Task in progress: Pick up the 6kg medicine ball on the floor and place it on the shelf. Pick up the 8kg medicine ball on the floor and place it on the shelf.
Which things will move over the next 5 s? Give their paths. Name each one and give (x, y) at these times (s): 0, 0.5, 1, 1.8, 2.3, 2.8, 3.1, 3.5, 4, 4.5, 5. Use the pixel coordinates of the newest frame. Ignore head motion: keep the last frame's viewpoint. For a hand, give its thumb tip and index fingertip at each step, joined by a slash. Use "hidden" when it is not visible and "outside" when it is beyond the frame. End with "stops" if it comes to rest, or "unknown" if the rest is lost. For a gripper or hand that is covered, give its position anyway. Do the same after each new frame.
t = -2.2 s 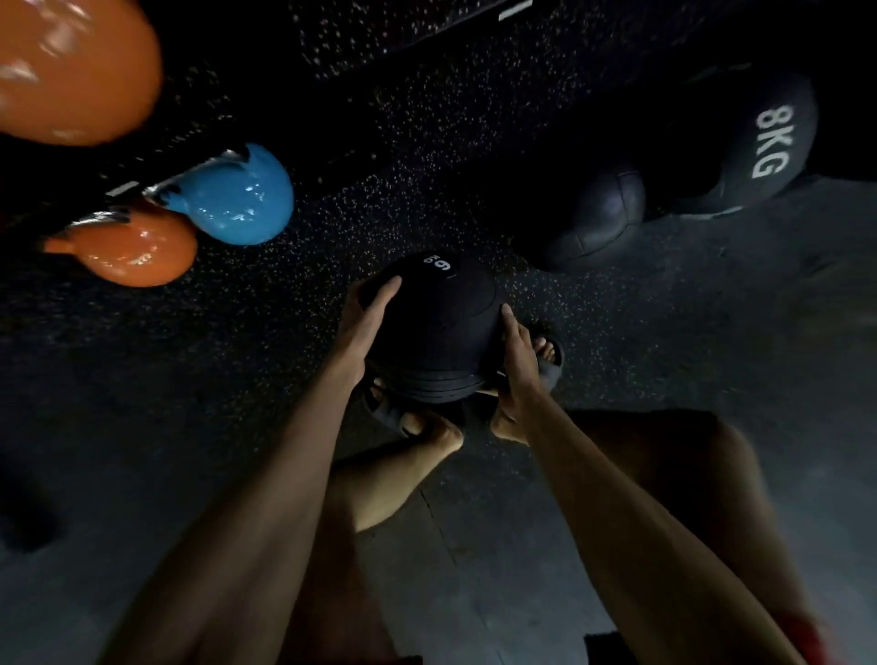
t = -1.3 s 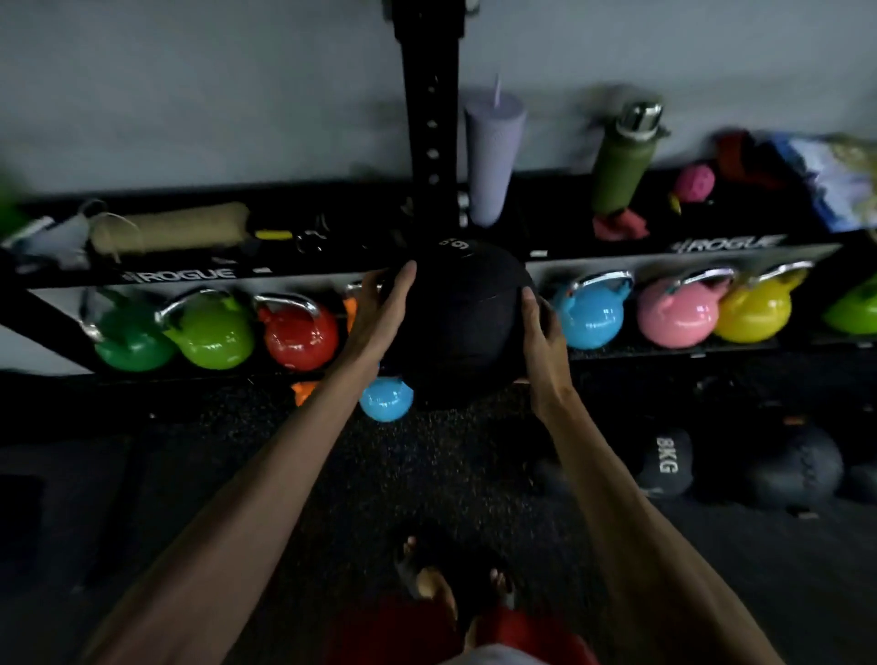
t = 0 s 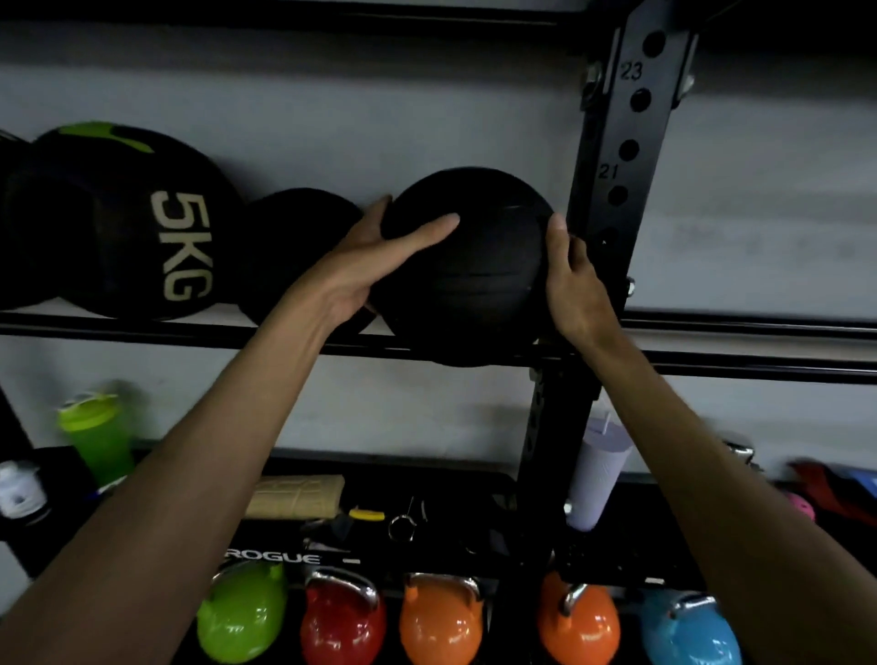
small black 6kg rubber medicine ball: (469, 266) (469, 263) (468, 271) (518, 284) stops
black panelled leather medicine ball: outside outside outside outside outside outside outside outside outside outside (866, 644)
left hand: (454, 213)/(405, 200) (445, 222)/(425, 202) (447, 242)/(429, 219) outside outside outside outside outside outside outside (823, 590)/(799, 596)
right hand: (560, 217)/(551, 226) (530, 224)/(541, 212) (522, 253)/(536, 238) outside outside outside outside outside outside outside outside

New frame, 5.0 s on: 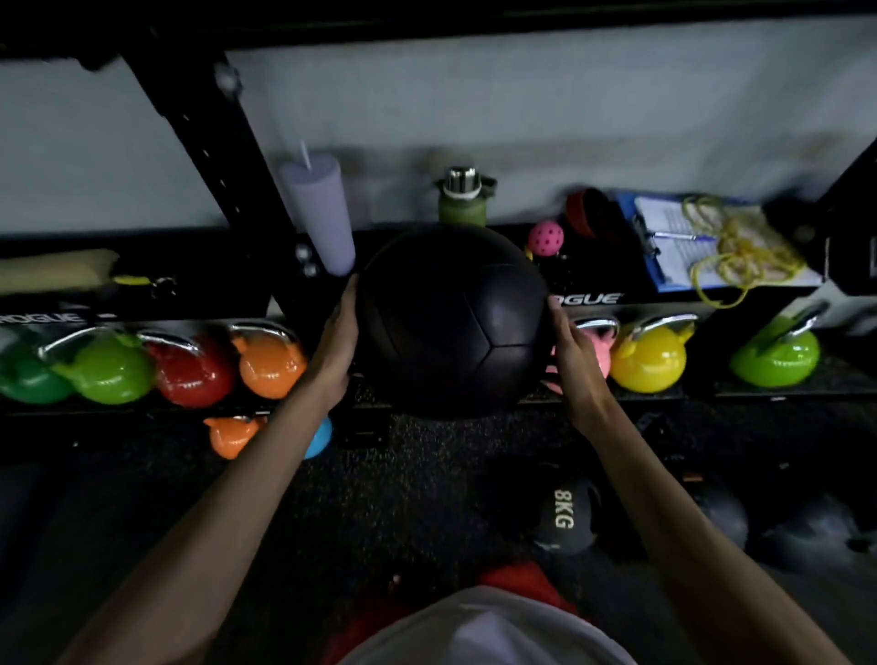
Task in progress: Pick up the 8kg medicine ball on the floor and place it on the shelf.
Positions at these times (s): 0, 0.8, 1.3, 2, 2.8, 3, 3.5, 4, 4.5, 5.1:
black panelled leather medicine ball: (454, 322) outside outside outside outside stops
black 8KG medicine ball with handles: (559, 510) (559, 510) (559, 510) (559, 510) (559, 510) (559, 510) (559, 510) (559, 510) (555, 504) (557, 530)
left hand: (358, 273)/(382, 288) outside outside outside (602, 140)/(615, 124) (602, 289)/(608, 281) (582, 473)/(577, 468) (530, 506)/(522, 500) (525, 497)/(525, 495) (513, 521)/(529, 521)
right hand: (548, 298)/(527, 307) outside outside outside (642, 173)/(638, 187) (655, 306)/(649, 314) (654, 472)/(652, 485) (605, 519)/(605, 524) (588, 500)/(590, 506) (592, 520)/(591, 517)

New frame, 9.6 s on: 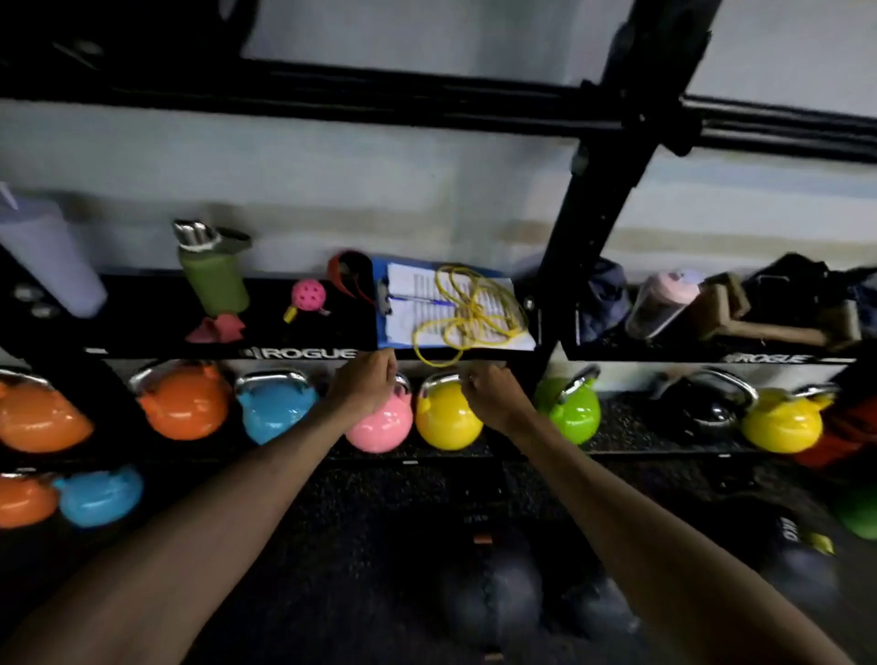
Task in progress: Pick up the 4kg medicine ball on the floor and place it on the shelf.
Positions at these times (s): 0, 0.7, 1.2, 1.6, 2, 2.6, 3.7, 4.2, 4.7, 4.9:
large black 4KG ball with orange tabs: (486, 590) (486, 590) (479, 582) (479, 569) (470, 575) (473, 460) (458, 127) outside outside outside
left hand: (387, 369)/(391, 374) (473, 561)/(461, 555) (438, 550)/(433, 549) (434, 541)/(439, 543) (426, 548)/(430, 547) (389, 431)/(404, 430) (194, 30)/(295, 91) outside outside outside
right hand: (465, 383)/(462, 388) (549, 583)/(549, 596) (546, 579)/(543, 592) (539, 569)/(532, 569) (533, 575)/(523, 574) (587, 451)/(564, 449) (744, 46)/(665, 69) outside outside outside

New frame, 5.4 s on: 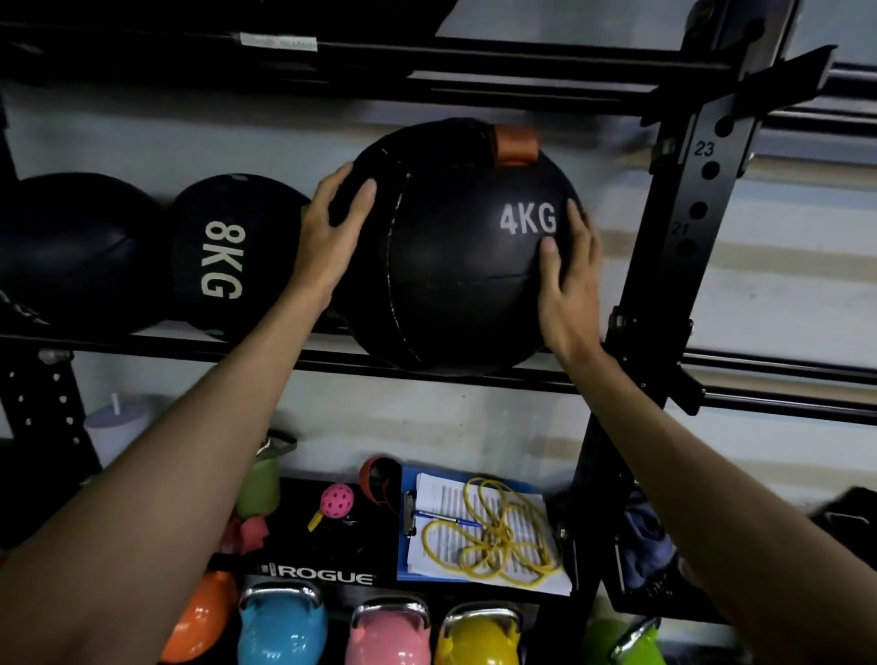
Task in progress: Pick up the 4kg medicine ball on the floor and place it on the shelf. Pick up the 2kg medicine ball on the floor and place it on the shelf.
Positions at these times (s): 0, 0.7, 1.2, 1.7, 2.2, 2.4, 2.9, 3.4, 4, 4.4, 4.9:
left hand: (371, 186)/(354, 164) (400, 356)/(376, 327) (595, 656)/(588, 633) outside outside outside outside outside outside outside outside/(801, 649)
right hand: (555, 238)/(576, 206) (551, 359)/(551, 338) outside outside outside outside outside outside outside outside outside

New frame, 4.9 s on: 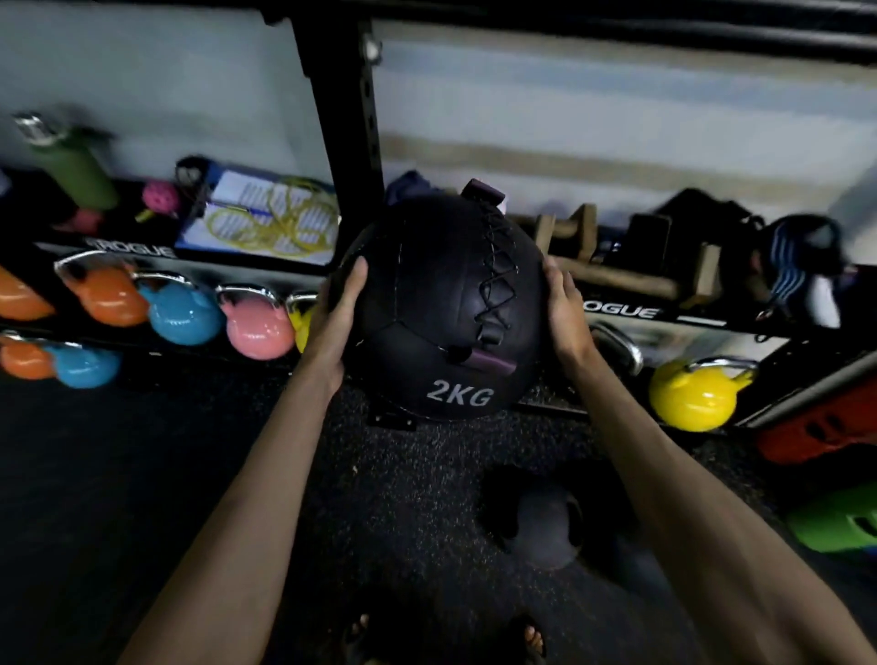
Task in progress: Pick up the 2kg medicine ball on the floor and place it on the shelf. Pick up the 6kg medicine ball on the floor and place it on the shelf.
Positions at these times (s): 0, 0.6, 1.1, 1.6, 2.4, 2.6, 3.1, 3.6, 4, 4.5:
black 2KG ball with purple tabs: (447, 304) (448, 34) outside outside outside outside outside hidden hidden hidden
left hand: (368, 258)/(366, 258) outside outside outside outside outside (531, 277)/(532, 273) (587, 468)/(584, 464) (547, 522)/(538, 518) (501, 518)/(491, 510)
right hand: (546, 251)/(532, 258) outside outside outside outside outside (618, 296)/(615, 303) (677, 477)/(673, 487) (636, 550)/(631, 559) (572, 538)/(571, 549)

